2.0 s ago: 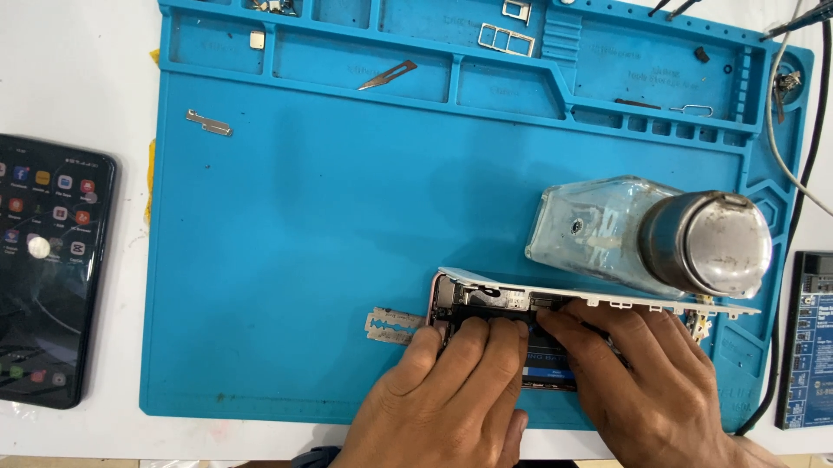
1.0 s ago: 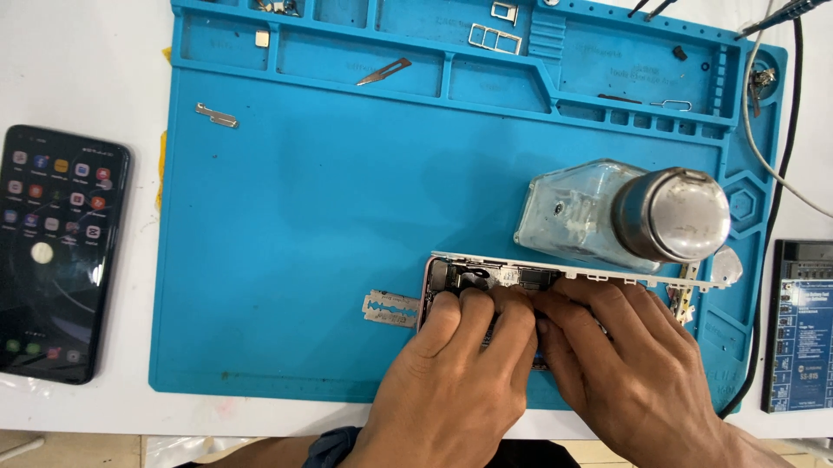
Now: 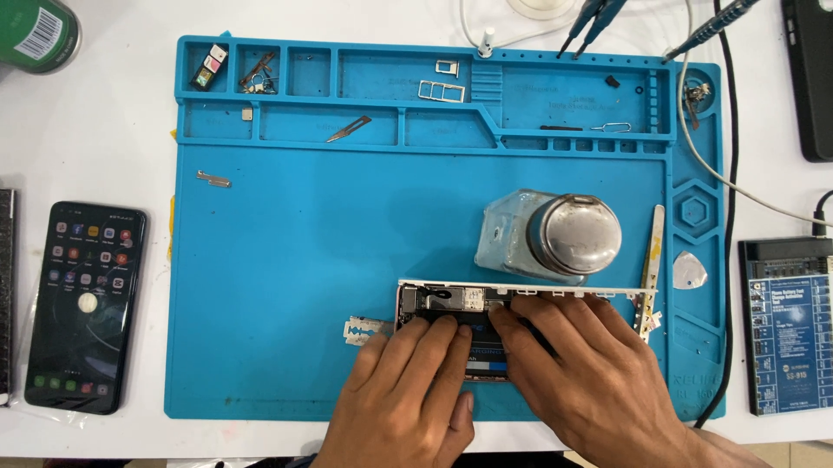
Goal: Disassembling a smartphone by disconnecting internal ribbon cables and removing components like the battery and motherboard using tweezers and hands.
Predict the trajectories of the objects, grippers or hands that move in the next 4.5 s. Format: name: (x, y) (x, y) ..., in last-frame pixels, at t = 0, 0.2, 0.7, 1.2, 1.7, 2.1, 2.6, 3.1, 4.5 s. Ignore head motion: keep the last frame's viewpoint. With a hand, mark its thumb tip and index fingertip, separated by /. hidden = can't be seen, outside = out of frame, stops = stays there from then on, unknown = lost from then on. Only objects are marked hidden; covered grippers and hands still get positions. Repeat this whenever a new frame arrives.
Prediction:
metal tweezers with yellow tape: (649, 273) (649, 273) (649, 273) (649, 273) (649, 273) (649, 273) (649, 273) (649, 273) (751, 450)
charging port flex cable with red film: hidden hidden hidden hidden hidden hidden (622, 325) (665, 323) (721, 289)
left hand: (468, 396)/(467, 334) (464, 394)/(467, 342) (455, 396)/(462, 351) (448, 379)/(457, 355) (442, 389)/(454, 347) (454, 402)/(460, 350) (460, 389)/(448, 340) (447, 380)/(422, 327) (447, 385)/(422, 329)
right hand: (512, 348)/(494, 311) (506, 345)/(491, 307) (505, 322)/(490, 312) (506, 320)/(488, 313) (517, 324)/(494, 312) (528, 317)/(511, 312) (613, 349)/(613, 333) (601, 383)/(619, 359) (615, 404)/(662, 402)

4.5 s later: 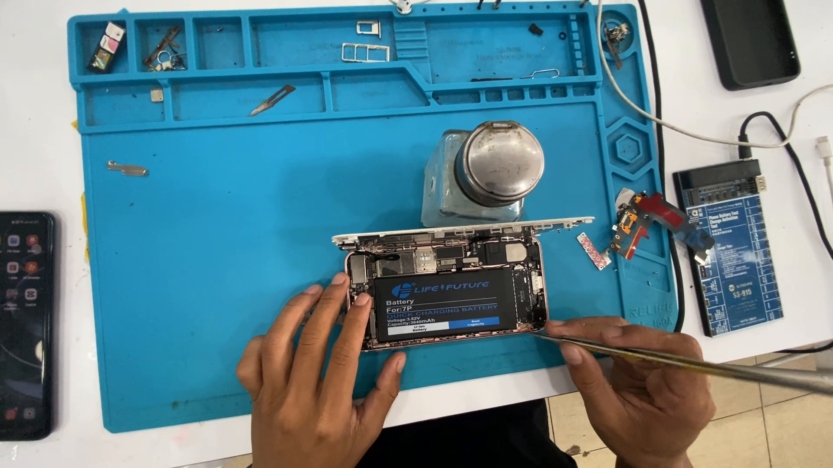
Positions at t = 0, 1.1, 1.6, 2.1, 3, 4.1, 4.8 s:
metal tweezers with yellow tape: (690, 364) (579, 386) (515, 386) (500, 393) (499, 393) (662, 324) (792, 260)
black and blue phone battery: (445, 306) (448, 308) (459, 290) (462, 286) (458, 290) (447, 307) (449, 302)
left hand: (397, 353)/(366, 300) (430, 338)/(417, 309) (429, 312)/(430, 296) (425, 307)/(429, 289) (416, 319)/(425, 298) (415, 338)/(422, 332) (463, 367)/(447, 316)
right hand: (569, 348)/(610, 338) (535, 376)/(577, 379) (482, 386)/(508, 378) (466, 359)/(471, 343) (468, 350)/(468, 340) (609, 294)/(626, 280) (772, 216)/(755, 185)

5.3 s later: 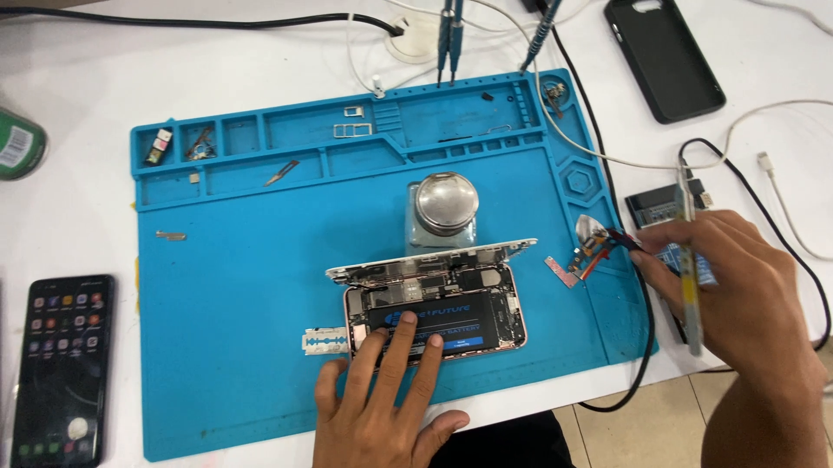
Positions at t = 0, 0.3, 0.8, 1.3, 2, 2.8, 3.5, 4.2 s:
metal tweezers with yellow tape: (689, 260) (667, 365) (531, 364) (539, 348) (585, 297) (578, 309) (566, 307) (559, 292)
charging port flex cable with red film: (612, 243) (591, 390) (474, 374) (516, 363) (490, 311) (486, 316) (480, 315) (483, 308)
left hand: (468, 413)/(437, 341) (464, 397)/(451, 380) (432, 380)/(437, 356) (452, 387)/(427, 373) (452, 343)/(439, 313) (474, 337)/(439, 305) (450, 308)/(446, 306) (454, 312)/(447, 324)
right hand: (635, 261)/(650, 243) (625, 456)/(609, 418) (484, 399)/(474, 389) (481, 379)/(510, 347) (520, 292)/(560, 255) (519, 328)/(528, 310) (513, 347)/(497, 316) (521, 303)/(506, 301)

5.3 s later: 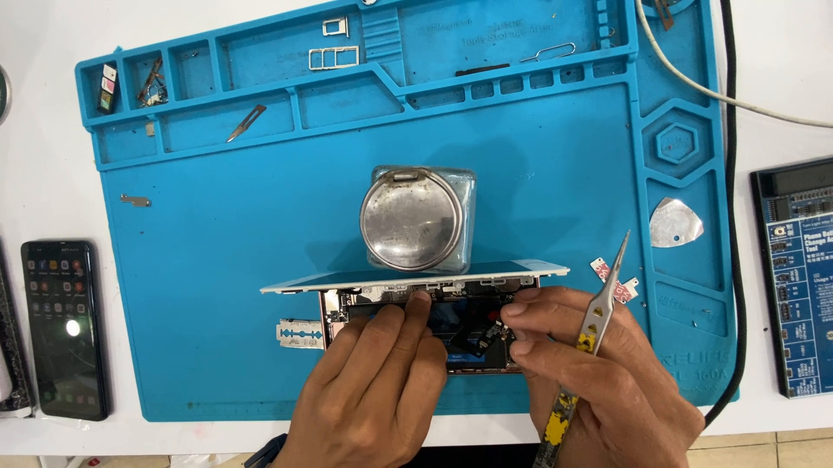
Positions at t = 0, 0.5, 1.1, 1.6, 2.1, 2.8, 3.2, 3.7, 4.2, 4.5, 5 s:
metal tweezers with yellow tape: (583, 351) (574, 355) (572, 345) (662, 392) (698, 382) (646, 299) (622, 308) stops
charging port flex cable with red film: (482, 328) (468, 319) (475, 306) (490, 310) (490, 311) (489, 312) (488, 322) (493, 314) (490, 322) (496, 332) (478, 287)
left hand: (439, 345)/(426, 348) (410, 337)/(410, 346) (422, 345)/(420, 335) (419, 353)/(405, 315) (416, 340)/(410, 314) (399, 346)/(405, 310) (404, 347)/(402, 316) (418, 363)/(414, 307) (441, 376)/(424, 313) (439, 396)/(423, 314) (438, 349)/(410, 284)
right hand: (524, 334)/(511, 338) (503, 321)/(517, 340) (505, 310)/(519, 326) (565, 352)/(608, 349) (624, 352)/(642, 341) (660, 324)/(623, 290) (638, 324)/(609, 283) outside outside outside outside

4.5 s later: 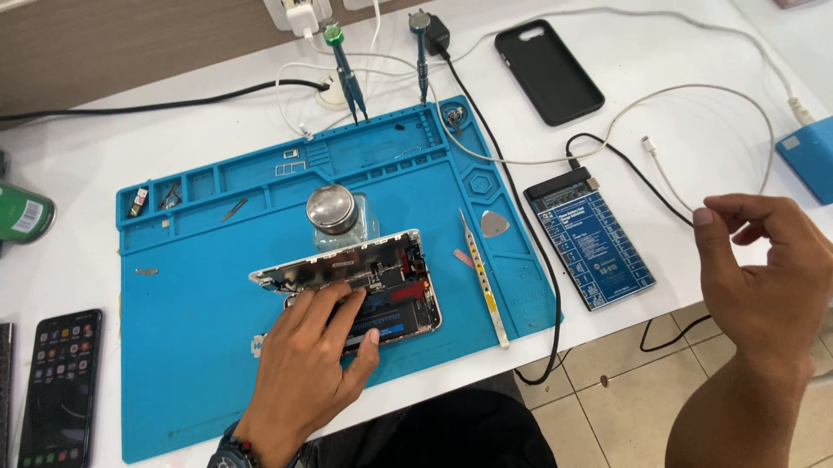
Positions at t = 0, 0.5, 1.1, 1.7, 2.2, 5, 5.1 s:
charging port flex cable with red film: (405, 289) (400, 287) (382, 287) (401, 284) (404, 284) (402, 270) (404, 269)
left hand: (374, 331)/(360, 291) (378, 329)/(355, 292) (358, 325)/(335, 287) (373, 322)/(355, 288) (377, 317)/(359, 287) (417, 272)/(393, 266) (419, 272)/(392, 265)
right hand: (708, 209)/(718, 205) (804, 252)/outside (778, 288)/(803, 289) (726, 296)/(735, 312) (789, 293)/(803, 286) unknown

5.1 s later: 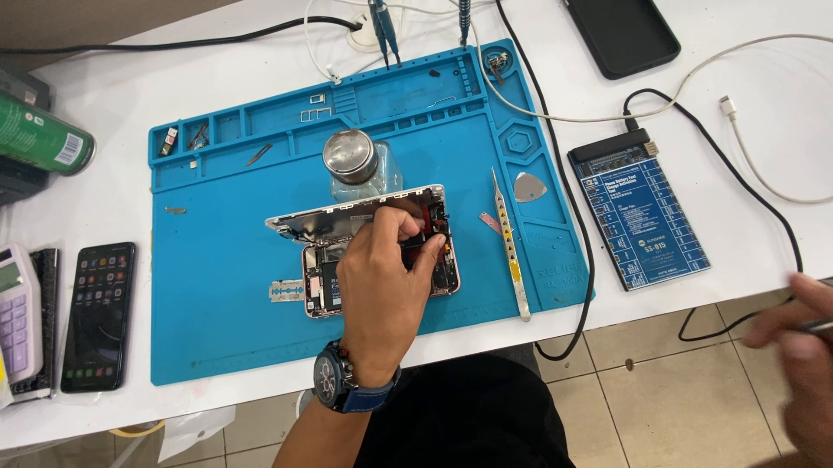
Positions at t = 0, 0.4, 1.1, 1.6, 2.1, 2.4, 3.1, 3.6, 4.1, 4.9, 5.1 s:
black charging cable: (810, 328) (484, 243) (455, 233) (455, 233) (452, 230) stops
left hand: (442, 241)/(414, 231) (430, 244)/(434, 229) (422, 238)/(429, 228) (423, 239)/(428, 227) (424, 236)/(427, 224) stops
right hand: (750, 320)/(742, 268) (497, 248)/(484, 228) (470, 241)/(463, 228) (469, 241)/(466, 226) (466, 237)/(463, 227) (459, 233)/(463, 229) (455, 240)/(450, 226) (454, 234)/(448, 224) (449, 238)/(449, 217) stops

